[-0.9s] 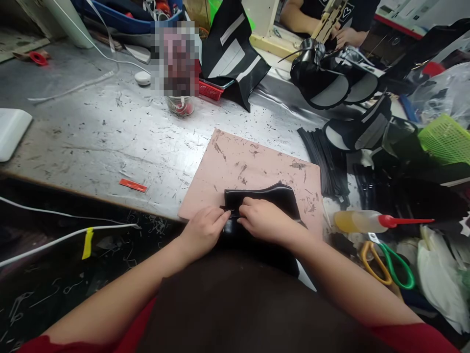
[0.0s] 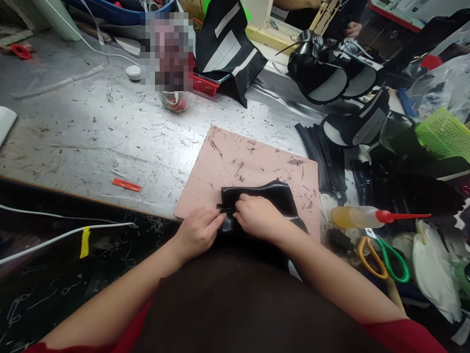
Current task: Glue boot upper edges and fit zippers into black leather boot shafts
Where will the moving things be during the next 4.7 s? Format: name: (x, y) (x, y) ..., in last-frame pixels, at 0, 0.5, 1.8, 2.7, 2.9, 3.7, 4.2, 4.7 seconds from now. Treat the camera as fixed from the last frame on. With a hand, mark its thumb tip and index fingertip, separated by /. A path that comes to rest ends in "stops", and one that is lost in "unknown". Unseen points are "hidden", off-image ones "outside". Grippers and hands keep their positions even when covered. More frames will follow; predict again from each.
black leather boot upper with zipper: (267, 201) (266, 200) (257, 213) (256, 212) (256, 213) (264, 211) (264, 209) (271, 207)
left hand: (214, 222)/(227, 216) (219, 238)/(231, 224) (231, 229)/(234, 223) (241, 228)/(248, 219) (242, 229)/(252, 220) (242, 220)/(255, 213) (246, 219)/(251, 216) (258, 227)/(266, 219)
right hand: (235, 212)/(238, 213) (236, 212)/(240, 214) (259, 207)/(259, 213) (256, 206)/(260, 211) (255, 206)/(258, 211) (272, 209)/(275, 215) (271, 208)/(274, 215) (277, 212)/(292, 218)

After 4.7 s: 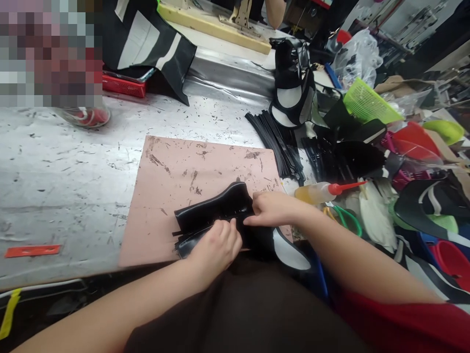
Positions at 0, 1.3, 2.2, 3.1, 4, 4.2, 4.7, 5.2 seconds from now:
black leather boot upper with zipper: (239, 218) (243, 217) (247, 222) (228, 215) (229, 211) stops
thin white and yellow marking pen: hidden hidden (285, 185) (233, 232) stops
left hand: (230, 244)/(237, 232) (239, 240)/(244, 228) (231, 250)/(240, 233) (209, 265)/(217, 241) stops
right hand: (245, 223)/(261, 223) (264, 215)/(270, 216) (289, 195)/(284, 187) (219, 234)/(218, 236) (215, 234)/(214, 235) (216, 233)/(214, 235) (216, 235)/(216, 239) (216, 235)/(218, 239)

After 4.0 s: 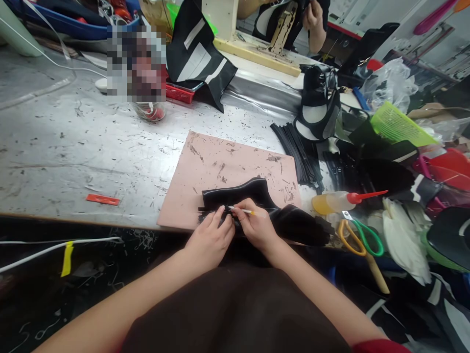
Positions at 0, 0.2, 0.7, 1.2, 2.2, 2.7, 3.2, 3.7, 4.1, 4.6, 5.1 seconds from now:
thin white and yellow marking pen: (249, 212) (249, 211) (249, 211) (249, 211) (239, 223) (253, 206) stops
right hand: (236, 209)/(233, 212) (236, 209)/(234, 212) (237, 210)/(235, 215) (237, 210)/(237, 216) (236, 219)/(228, 217) (243, 204)/(240, 208) stops

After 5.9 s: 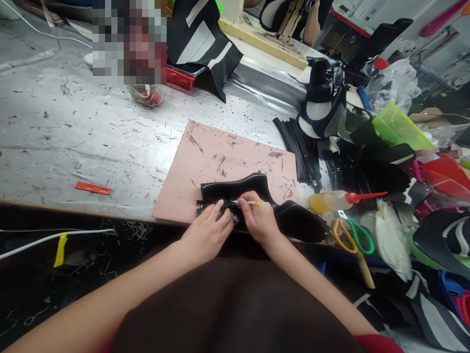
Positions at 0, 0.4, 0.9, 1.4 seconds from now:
black leather boot upper with zipper: (248, 190) (247, 190) (252, 206) (241, 226)
thin white and yellow marking pen: (252, 202) (257, 201) (276, 173) (281, 183)
left hand: (224, 230)/(233, 217) (224, 230)/(233, 217) (205, 199)/(200, 196) (207, 209)/(212, 197)
right hand: (241, 199)/(238, 204) (247, 200)/(244, 206) (277, 181)/(276, 176) (269, 214)/(270, 208)

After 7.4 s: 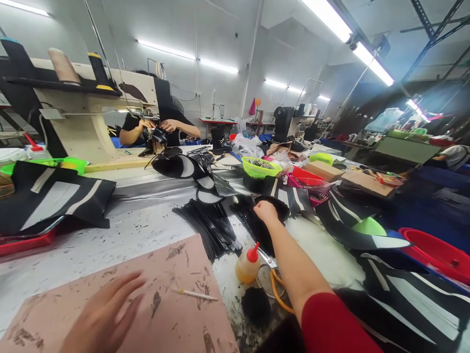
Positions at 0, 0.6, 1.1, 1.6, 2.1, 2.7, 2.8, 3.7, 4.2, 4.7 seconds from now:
black zipper strip: hidden (299, 223) outside outside outside outside outside outside outside outside
glue bottle with red nozzle: (248, 267) (248, 267) (248, 267) (246, 316) (263, 252) (255, 267) stops
left hand: (160, 285)/(164, 271) (250, 225)/(259, 217) (196, 323)/(212, 310) outside outside outside outside outside outside outside
right hand: (255, 210)/(255, 210) (303, 217)/(301, 218) (222, 343)/(208, 349) (255, 333)/(223, 310) (259, 253)/(264, 239) outside outside outside outside outside

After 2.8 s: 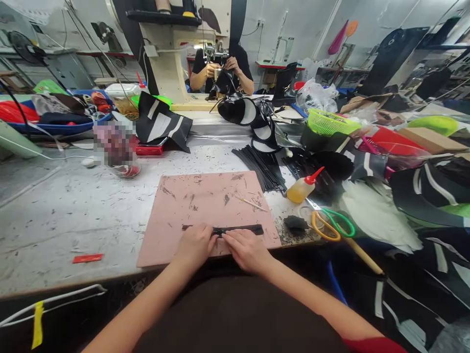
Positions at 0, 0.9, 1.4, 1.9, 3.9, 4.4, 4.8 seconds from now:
black leather boot upper with grey-striped lining: (162, 124) (162, 124) (162, 124) (162, 124) (218, 167) (197, 164) (213, 173)
left hand: (214, 234)/(210, 238) (212, 230)/(215, 234) (190, 234)/(186, 236) (196, 237)/(194, 239) (206, 209)/(218, 179) (154, 187)/(184, 188) (182, 179)/(197, 185)
right hand: (233, 246)/(222, 237) (235, 243)/(227, 233) (236, 245)/(228, 235) (245, 242)/(239, 232) unknown

